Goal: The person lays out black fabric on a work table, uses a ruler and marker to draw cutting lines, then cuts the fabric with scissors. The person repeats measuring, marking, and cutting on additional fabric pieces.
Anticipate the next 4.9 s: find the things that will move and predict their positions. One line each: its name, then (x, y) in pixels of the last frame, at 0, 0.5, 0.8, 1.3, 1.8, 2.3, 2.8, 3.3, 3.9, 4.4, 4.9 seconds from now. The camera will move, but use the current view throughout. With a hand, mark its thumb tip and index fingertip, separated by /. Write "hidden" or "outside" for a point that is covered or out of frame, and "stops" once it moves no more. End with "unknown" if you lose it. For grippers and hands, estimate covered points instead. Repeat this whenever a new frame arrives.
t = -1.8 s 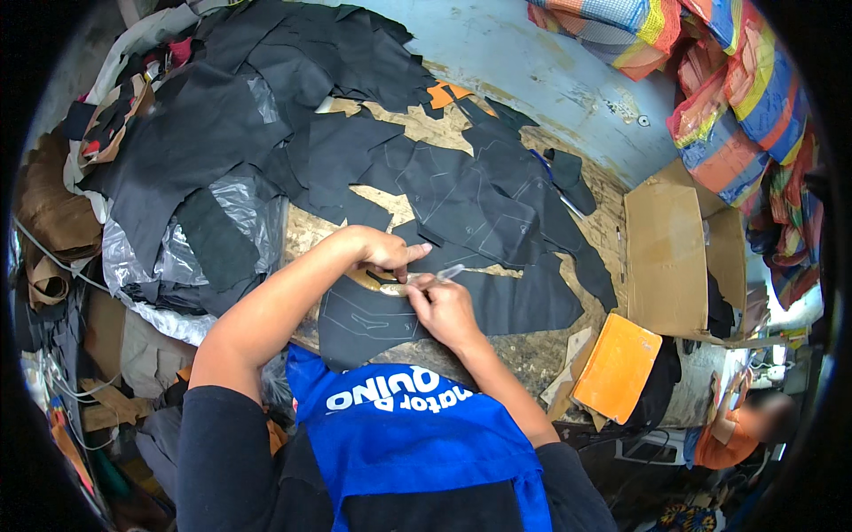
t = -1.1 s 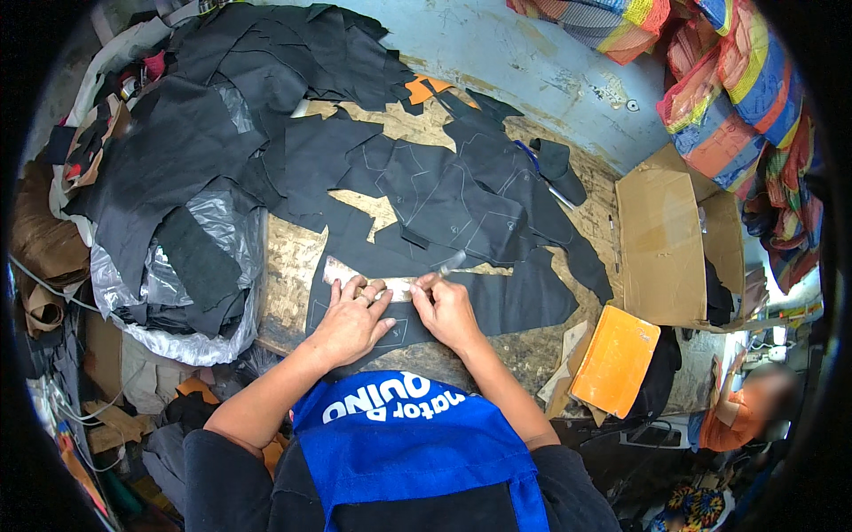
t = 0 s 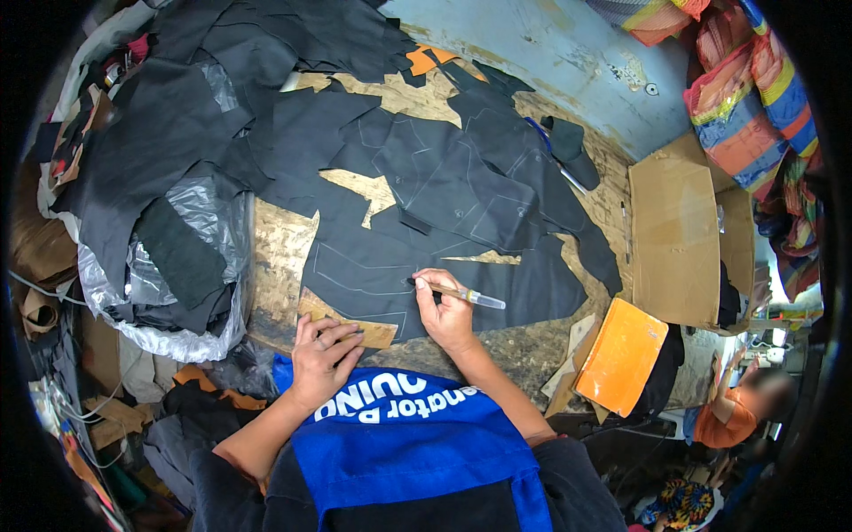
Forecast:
marker pen with clear cap: (463, 294) (468, 295) (467, 328) (469, 386) (564, 336) (635, 351) (690, 391) (711, 380) (717, 372) (711, 379) (697, 381)
curved brown cardboard template: (343, 323) (343, 324) (349, 327) (402, 313) (607, 298) stops
long tapered black fabric piece with two marked outlines: (415, 269) (415, 269) (415, 269) (442, 287) (435, 303) (460, 306) (517, 344) (531, 351) (525, 324) (523, 341) (526, 380)
left hand: (358, 351)/(359, 339) (358, 352)/(358, 341) (352, 344)/(349, 327) (324, 285)/(307, 276) (287, 275)/(293, 263) (238, 276)/(247, 245) (185, 276)/(191, 220) (173, 276)/(186, 208) (227, 364)/(223, 216) (229, 367)/(199, 216) (208, 338)/(155, 211)
right hand: (421, 280)/(421, 281) (420, 282)/(423, 281) (406, 308)/(406, 302) (439, 343)/(442, 332) (567, 303)/(589, 297) (633, 284)/(651, 296) (709, 314)/(720, 335) (722, 307)/(734, 324) (729, 305)/(735, 324) (727, 314)/(730, 332) (710, 309)/(720, 328)

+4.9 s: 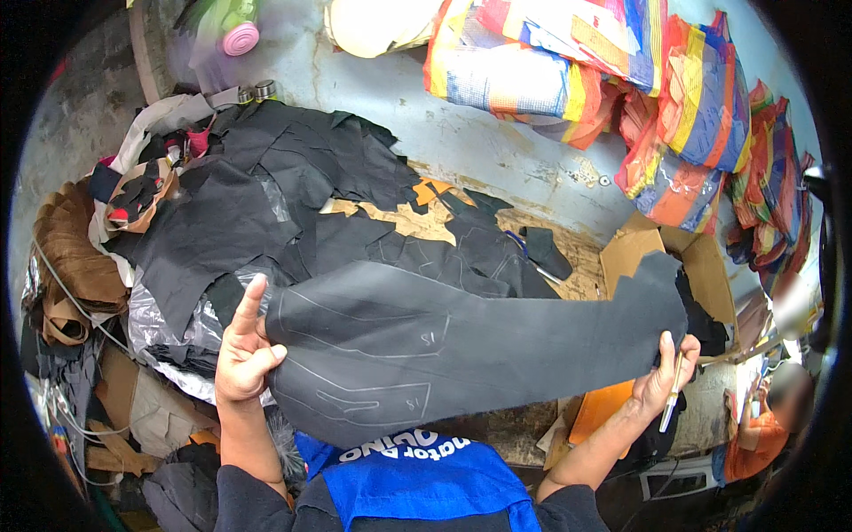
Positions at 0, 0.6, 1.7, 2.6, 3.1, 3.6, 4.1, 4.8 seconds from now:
marker pen with clear cap: (671, 396) (629, 362) hidden (492, 303) (580, 338) (516, 404) (554, 344) (574, 328)
blue-handled scissors: (531, 258) (531, 258) (531, 258) (531, 258) (531, 258) (531, 258) (531, 258) (516, 242)
long tapered black fabric piece with two marked outlines: (473, 352) (459, 346) (420, 373) (380, 368) stops
black fabric piece with angular marked outlines: (419, 259) (419, 259) (419, 259) (443, 277) (497, 308) (467, 341) (437, 343) (434, 335)
jagged unmarked black fabric piece: (363, 255) (363, 255) (363, 255) (363, 255) (363, 255) (362, 255) (341, 243) (341, 243)
left hand: (280, 359)/(259, 272) (302, 353)/(312, 312) (309, 358)/(315, 349) (399, 374)/(400, 365) (406, 315)/(391, 286) (332, 229)/(305, 219) (393, 274)/(385, 254) (400, 273)/(377, 243)
right hand: (665, 336)/(680, 347) (618, 326)/(635, 321) outside (486, 296)/(507, 281) (562, 320)/(561, 313) (520, 388)/(522, 381) (571, 347)/(573, 340) (510, 258)/(515, 249)

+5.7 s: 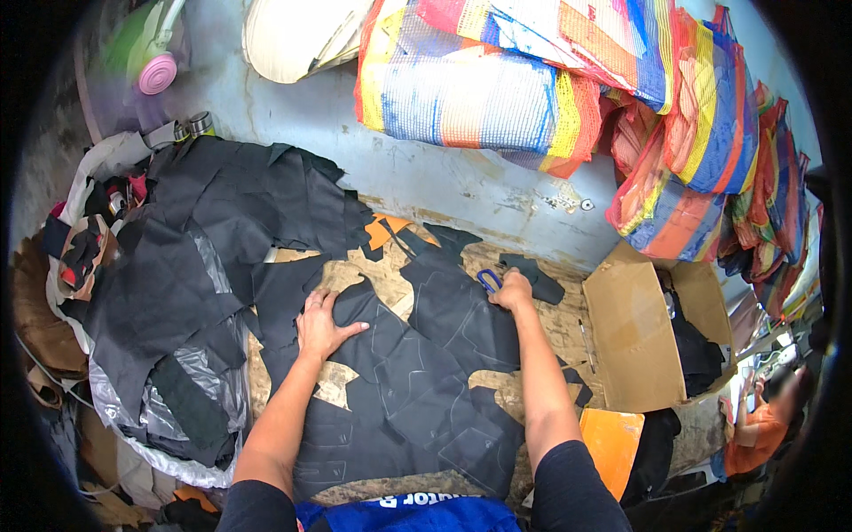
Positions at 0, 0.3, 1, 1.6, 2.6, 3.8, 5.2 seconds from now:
blue-handled scissors: (493, 282) (507, 286) (584, 279) (404, 475) (390, 440) (377, 407) (397, 353)
black fabric piece with angular marked outlines: (406, 379) (422, 383) (424, 384) (393, 376) (425, 394) (428, 396) (440, 400)
left hand: (365, 328)/(335, 294) (364, 324)/(335, 294) (368, 317)/(354, 291) (405, 395)/(442, 409) (364, 339)/(348, 320) (356, 359)/(344, 331) (352, 360)/(353, 342)
right hand: (489, 294)/(505, 287) (505, 303)/(516, 293) (573, 288)/(587, 259) (432, 449)/(422, 438) (384, 423)/(370, 443) (352, 404)/(360, 415) (378, 336)/(376, 361)

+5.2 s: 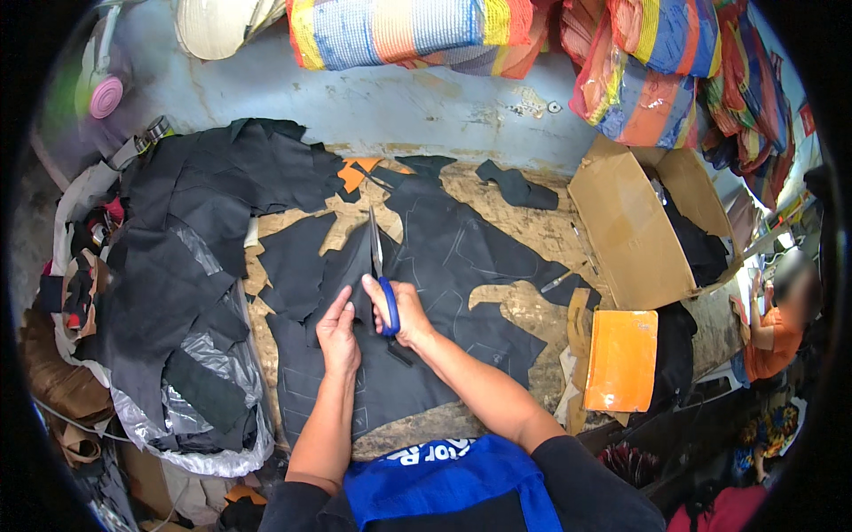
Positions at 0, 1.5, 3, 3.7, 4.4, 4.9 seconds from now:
blue-handled scissors: (381, 273) (578, 314) (578, 314) (578, 314) (484, 335) (538, 307)
long tapered black fabric piece with two marked outlines: (379, 388) (387, 396) (408, 374) (385, 358) (221, 330) (221, 330)
black fabric piece with angular marked outlines: (446, 326) (646, 206) stops
black fabric piece with rounded marked outlines: (453, 242) (453, 242) (453, 242) (460, 261) (426, 304) (414, 300)
left hand: (351, 305)/(349, 287) (337, 386)/(288, 356) (294, 356)/(284, 355) (263, 330)/(258, 328) (367, 344)/(355, 313) (393, 352)/(381, 316)
right hand: (368, 271)/(374, 299) (486, 347)/(513, 330) (511, 280)/(507, 255) (457, 279)/(451, 257) (454, 356)/(468, 325) (535, 317)/(550, 305)

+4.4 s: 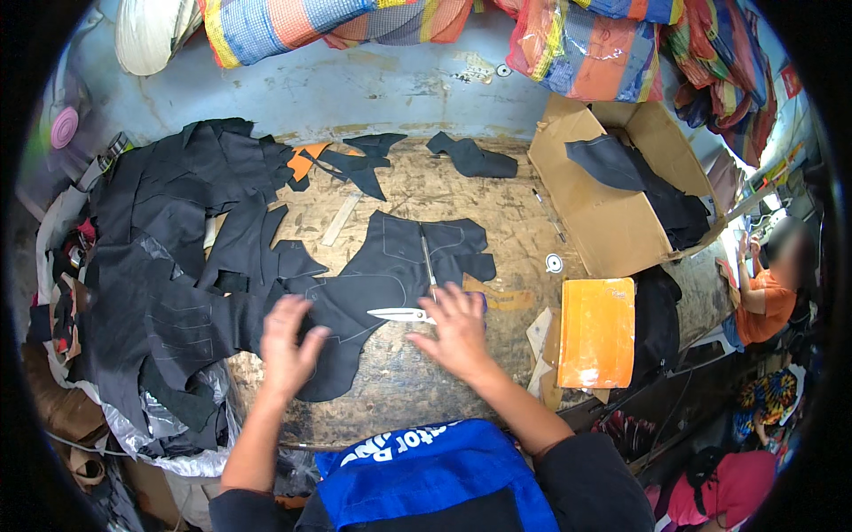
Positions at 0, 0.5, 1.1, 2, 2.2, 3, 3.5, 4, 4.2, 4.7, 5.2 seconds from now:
marker pen with clear cap: (427, 259) (427, 259) (439, 240) (467, 242) (466, 246) (474, 230) (369, 226) (327, 246) (333, 251) (331, 251) (456, 241)
straight cardboard ruler strip: (341, 219) (341, 219) (341, 219) (406, 281) (405, 281) (416, 273) (413, 278) (392, 281) (391, 281) (388, 283) (414, 278)
blue-handled scissors: (423, 315) (496, 280) (532, 279) stops
black fabric piece with rounded marked outlines: (373, 286) (366, 281) (347, 286) (335, 281) stops
left hand: (321, 333)/(307, 302) (354, 338)/(339, 302) (276, 299)/(262, 269) (431, 320)/(427, 293) (464, 337)/(444, 294) (465, 329)/(446, 284) (464, 334)/(450, 292) (461, 335)/(453, 292) (463, 327)/(453, 281) (463, 329)/(455, 288) (454, 329)/(446, 291)
right hand: (413, 337)/(425, 305) (501, 291)/(517, 277) (465, 263)/(465, 251) (460, 276)/(472, 270) (462, 277)/(474, 271) (506, 251)/(527, 222) (486, 235)/(462, 236) (396, 269)/(401, 270) (390, 280)/(397, 276) (391, 270)/(398, 268) (461, 257)/(467, 259)

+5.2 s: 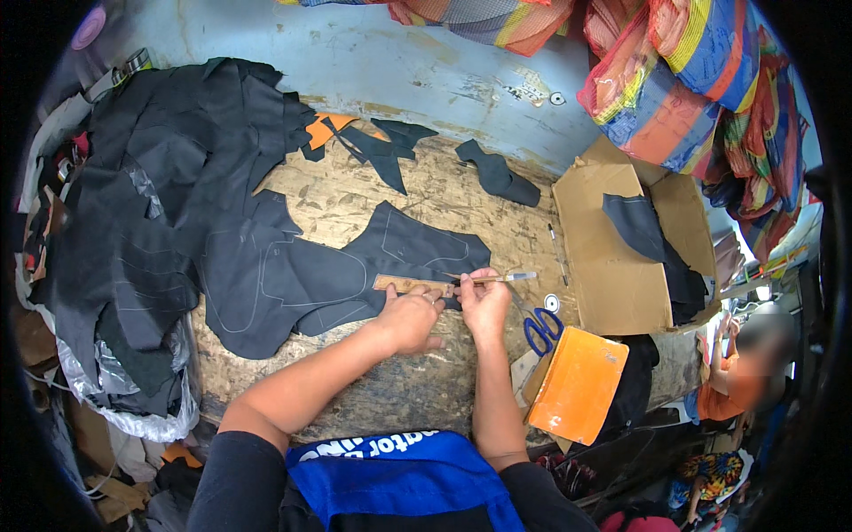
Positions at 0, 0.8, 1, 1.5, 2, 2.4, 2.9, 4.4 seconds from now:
marker pen with clear cap: (497, 278) (423, 291) (429, 289) (497, 295) (492, 304) (459, 320) (372, 284) (481, 341)
straight cardboard ruler strip: (413, 286) (400, 281) (402, 279) (403, 303) (383, 342) (384, 344) (384, 350) (359, 372)
black fabric piece with rounded marked outlines: (343, 275) (343, 275) (343, 275) (343, 275) (343, 275) (343, 275) (301, 284) (414, 276)
left hand: (439, 346)/(438, 304) (466, 247)/(439, 264) (466, 247)/(438, 263) (432, 365)/(431, 319) (413, 407)/(410, 362) (414, 405)/(411, 367) (413, 396)/(417, 374) (346, 294)/(328, 255)
right hand: (463, 275)/(468, 278) (384, 287)/(389, 287) (397, 288)/(402, 288) (461, 282)/(459, 285) (456, 287)/(453, 288) (456, 283)/(459, 275) (372, 272)/(373, 255) (466, 314)/(494, 303)

